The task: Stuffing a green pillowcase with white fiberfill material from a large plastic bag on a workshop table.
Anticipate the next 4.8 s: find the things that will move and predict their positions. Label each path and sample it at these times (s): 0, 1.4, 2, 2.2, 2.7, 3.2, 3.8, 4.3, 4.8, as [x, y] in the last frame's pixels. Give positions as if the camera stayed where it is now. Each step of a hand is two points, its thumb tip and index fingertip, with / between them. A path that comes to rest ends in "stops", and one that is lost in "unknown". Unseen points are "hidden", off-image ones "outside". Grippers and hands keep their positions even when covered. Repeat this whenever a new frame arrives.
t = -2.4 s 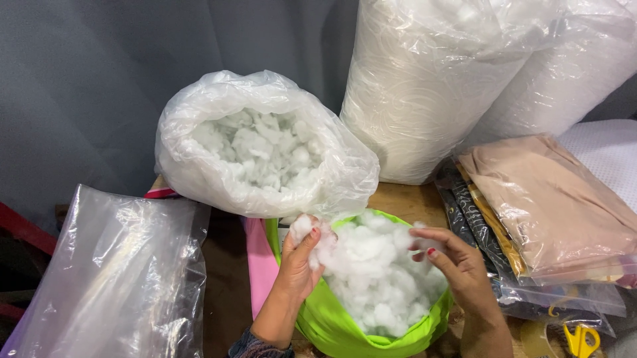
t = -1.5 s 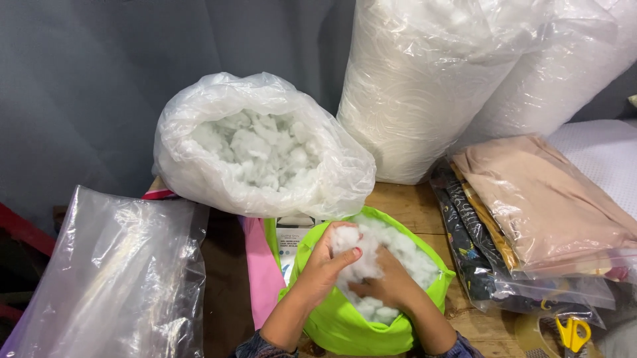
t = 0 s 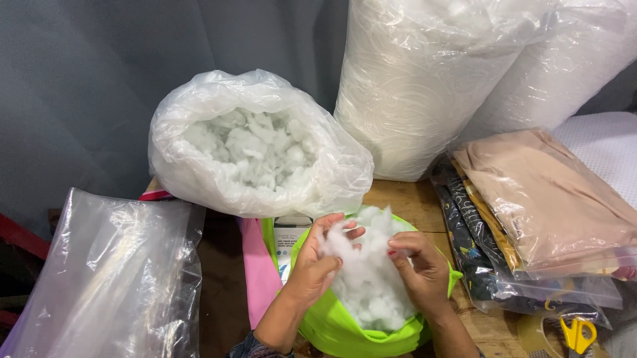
clump of white fiberfill: [356, 251] [370, 254] [347, 243] [353, 244] [374, 262] [381, 253] hidden hidden hidden
left hand: [341, 262]/[342, 219] [361, 258]/[357, 241] [340, 242]/[333, 234] [343, 244]/[332, 240] [362, 265]/[360, 254] [349, 252]/[347, 246] [351, 230]/[374, 220] [365, 276]/[361, 256] [335, 256]/[340, 252]
right hand: [391, 252]/[391, 246] [388, 258]/[391, 255] [462, 233]/[477, 227] [431, 242]/[443, 238] [384, 270]/[381, 255] [408, 260]/[404, 249] [372, 282]/[376, 276] [387, 278]/[385, 274] [395, 267]/[398, 266]

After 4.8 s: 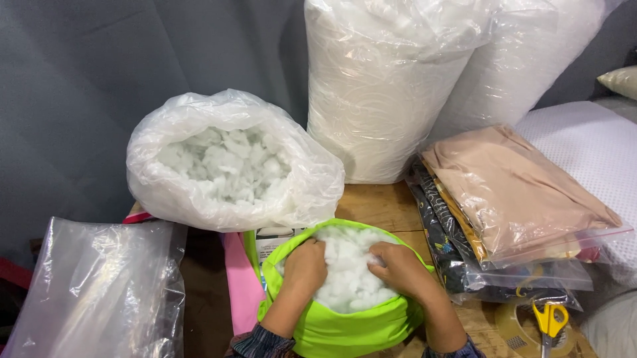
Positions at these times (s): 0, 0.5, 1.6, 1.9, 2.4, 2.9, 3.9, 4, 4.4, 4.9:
green pillowcase: [346, 292] [347, 294] [345, 301] [346, 297] [346, 297] [346, 297] [342, 295] [343, 293] [347, 295] [347, 310]
left hand: [315, 261]/[320, 257] [350, 271]/[345, 230] [350, 315]/[343, 265] [359, 282]/[356, 240] [343, 248]/[342, 244] [336, 256]/[337, 226] [353, 318]/[335, 284] [344, 315]/[332, 284] [336, 296]/[330, 270] [368, 308]/[354, 231]
right hand: [371, 266]/[375, 265] [384, 254]/[384, 254] [377, 271]/[368, 245] [393, 255]/[376, 224] [389, 234]/[386, 233] [349, 248]/[339, 239] [335, 268]/[331, 260] [337, 282]/[347, 280] [367, 299]/[357, 276] [355, 256]/[351, 231]

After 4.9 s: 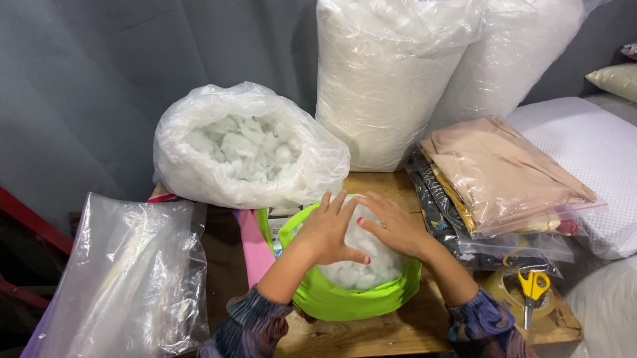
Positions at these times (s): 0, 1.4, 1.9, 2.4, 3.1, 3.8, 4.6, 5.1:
clump of white fiberfill: hidden hidden hidden hidden hidden hidden [259, 136] [304, 145]
left hand: [368, 261]/[357, 200] [349, 228]/[343, 199] [346, 294]/[340, 244] [357, 241]/[348, 236] [354, 264]/[341, 227] [253, 165]/[244, 147] [257, 146]/[261, 135] [304, 154]/[292, 132]
right hand: [357, 220]/[354, 201] [339, 220]/[339, 204] [358, 295]/[346, 250] [357, 275]/[349, 235] [355, 269]/[345, 234] [268, 157]/[258, 133] [266, 127]/[260, 120] [296, 148]/[299, 135]

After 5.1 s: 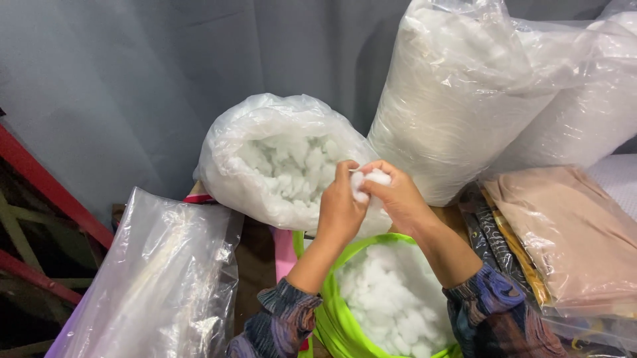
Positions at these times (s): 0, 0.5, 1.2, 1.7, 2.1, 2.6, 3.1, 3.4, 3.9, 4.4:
clump of white fiberfill: [367, 184] [431, 214] [394, 239] [413, 255] [398, 249] [379, 248] [394, 258] [401, 248] [398, 245] [387, 241]
left hand: [364, 192]/[356, 167] [406, 230]/[388, 200] [397, 226]/[397, 212] [419, 276]/[422, 236] [396, 265]/[414, 238] [374, 250]/[390, 212] [388, 254]/[405, 239] [410, 261]/[412, 232] [408, 258]/[409, 229] [392, 245]/[393, 222]
right hand: [358, 186]/[363, 171] [442, 224]/[440, 219] [423, 263]/[423, 234] [432, 266]/[425, 256] [467, 253]/[462, 240] [389, 316]/[388, 302] [410, 305]/[408, 289] [444, 273]/[440, 247] [433, 273]/[431, 257] [443, 267]/[443, 251]

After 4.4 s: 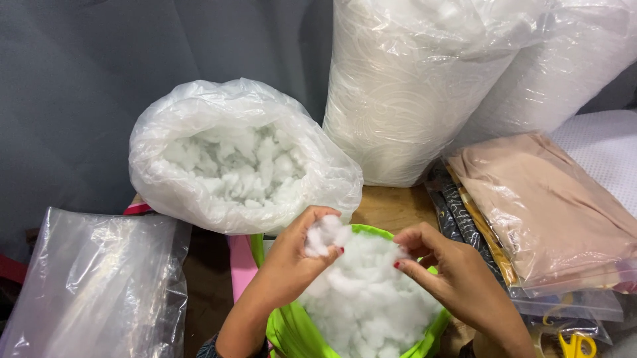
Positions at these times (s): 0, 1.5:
clump of white fiberfill: [333, 244] [345, 253]
left hand: [338, 250]/[339, 222] [354, 241]/[351, 229]
right hand: [398, 267]/[397, 248] [425, 257]/[425, 254]

